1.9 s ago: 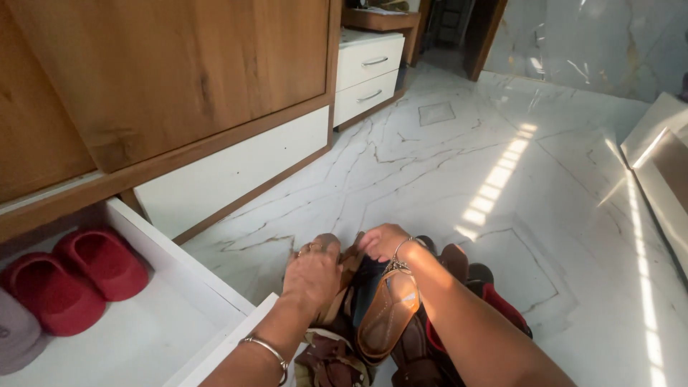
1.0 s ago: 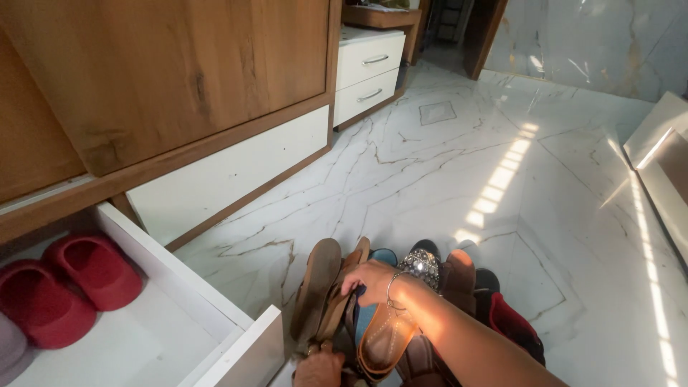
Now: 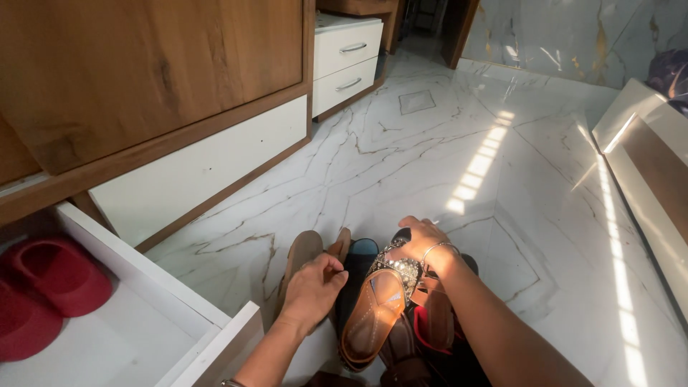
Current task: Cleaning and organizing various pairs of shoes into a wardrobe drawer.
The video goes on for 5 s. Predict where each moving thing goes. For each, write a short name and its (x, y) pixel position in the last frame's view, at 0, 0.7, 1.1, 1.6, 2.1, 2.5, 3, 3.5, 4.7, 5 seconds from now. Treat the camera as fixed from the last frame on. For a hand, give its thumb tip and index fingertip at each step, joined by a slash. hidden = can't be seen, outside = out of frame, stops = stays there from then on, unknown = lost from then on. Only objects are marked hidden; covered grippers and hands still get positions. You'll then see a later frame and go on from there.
beaded flat shoe: (380, 303) (312, 252) (171, 257) outside outside outside outside outside hidden outside
beaded flat shoe: hidden (375, 315) (336, 272) outside outside outside outside outside outside outside
left hand: (344, 274)/(337, 270) (308, 272)/(294, 250) (202, 275)/(190, 262) outside/(3, 278) outside outside outside outside outside outside
right hand: (391, 259)/(399, 227) (385, 252)/(390, 226) (341, 218)/(331, 197) outside outside outside outside outside outside outside

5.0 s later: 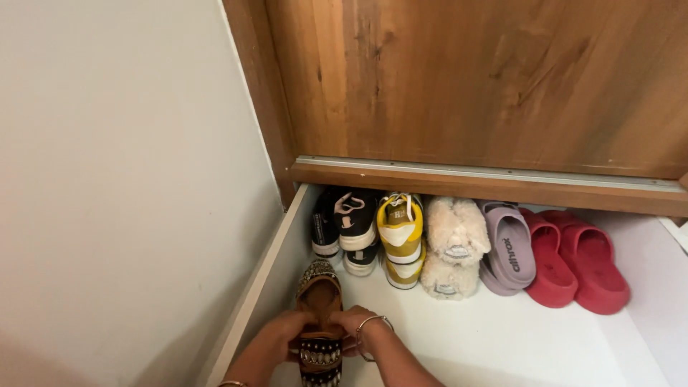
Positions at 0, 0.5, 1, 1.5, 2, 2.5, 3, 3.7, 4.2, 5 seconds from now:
beaded flat shoe: (320, 374) (311, 358) hidden hidden hidden hidden hidden hidden hidden hidden
beaded flat shoe: (319, 306) (322, 292) (313, 292) hidden hidden hidden hidden hidden hidden hidden
left hand: (316, 319)/(318, 325) (320, 302)/(299, 278) (321, 333)/(313, 293) (680, 316)/(680, 289) outside outside outside outside outside outside
right hand: (326, 321)/(330, 331) (325, 335)/(321, 321) (380, 327)/(377, 314) (684, 313)/(680, 301) outside outside outside outside outside outside

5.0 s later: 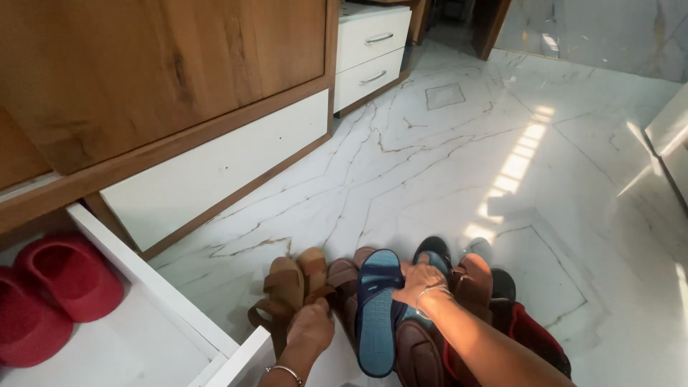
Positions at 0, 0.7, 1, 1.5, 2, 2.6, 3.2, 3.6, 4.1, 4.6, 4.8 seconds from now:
blue slide slipper: (378, 312) (328, 285) (325, 305) (198, 271) outside outside outside outside outside outside outside
blue slide slipper: (430, 269) (368, 266) (370, 278) (254, 255) outside outside outside outside outside outside outside
tan two-strap sandal: (315, 277) (289, 302) stops
left hand: (330, 317)/(323, 311) (320, 296)/(289, 261) (323, 293)/(321, 284) (233, 272)/(233, 253) outside outside outside outside outside outside outside
right hand: (397, 298)/(407, 270) (339, 263)/(348, 243) (350, 255)/(358, 241) (229, 186)/(222, 166) outside outside outside outside outside outside outside

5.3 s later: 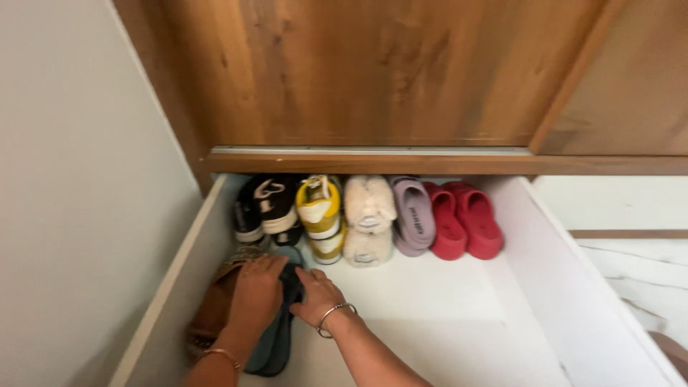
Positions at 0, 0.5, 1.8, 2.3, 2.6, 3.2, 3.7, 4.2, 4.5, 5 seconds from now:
blue slide slipper: (277, 306) (256, 309) stops
tan two-strap sandal: (683, 370) (683, 370) (683, 370) outside outside outside outside outside outside outside
left hand: (274, 282)/(283, 259) (495, 247)/(510, 228) outside outside outside outside outside outside outside outside/(684, 320)
right hand: (293, 310)/(303, 266) (488, 261)/(490, 235) outside outside outside outside outside outside outside outside

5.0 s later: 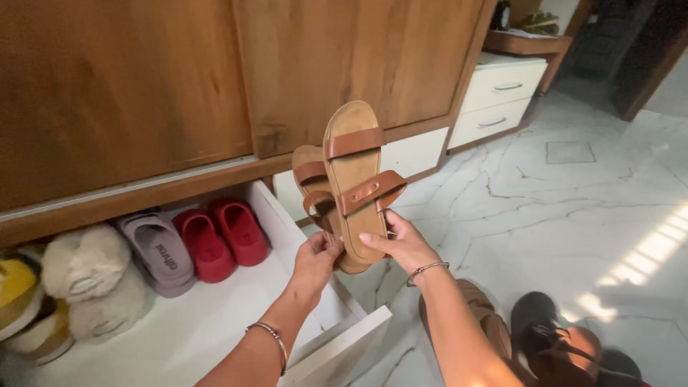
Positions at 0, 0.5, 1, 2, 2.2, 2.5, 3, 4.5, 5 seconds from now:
tan two-strap sandal: (317, 199) (39, 300) outside outside stops
tan two-strap sandal: (358, 183) (121, 280) outside outside outside outside outside outside outside
left hand: (341, 237)/(339, 246) (67, 326)/(100, 297) outside/(31, 386) outside/(49, 369) outside/(47, 369) outside outside (158, 293)/(161, 271) (370, 278)/(373, 255)
right hand: (364, 233)/(363, 217) (152, 334)/(165, 309) outside outside/(135, 364) outside outside/(96, 380) outside/(90, 386) (175, 294)/(172, 278) (392, 270)/(378, 256)

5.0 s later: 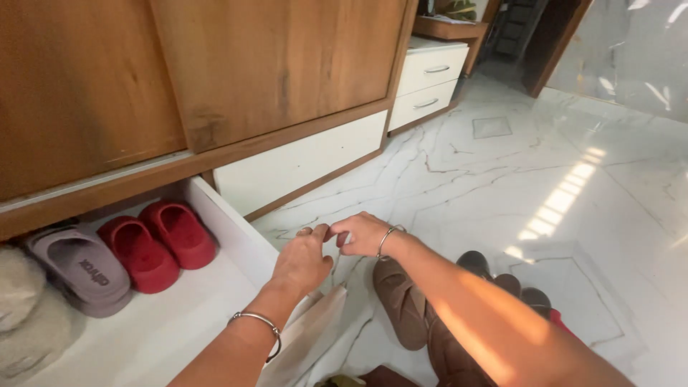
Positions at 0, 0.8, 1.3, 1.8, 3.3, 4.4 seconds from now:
dark brown sandal: (449, 360) (449, 360) (452, 354) (454, 349) outside outside
dark brown sandal: (507, 286) (507, 286) (522, 304) (510, 277) outside outside
left hand: (322, 261)/(324, 236) (415, 296)/(418, 281) (449, 384)/(446, 369) (461, 349)/(452, 331) outside outside
right hand: (344, 249)/(329, 237) (437, 280)/(427, 270) (492, 284)/(487, 280) (481, 280)/(474, 264) (105, 362)/(93, 336) outside/(56, 376)

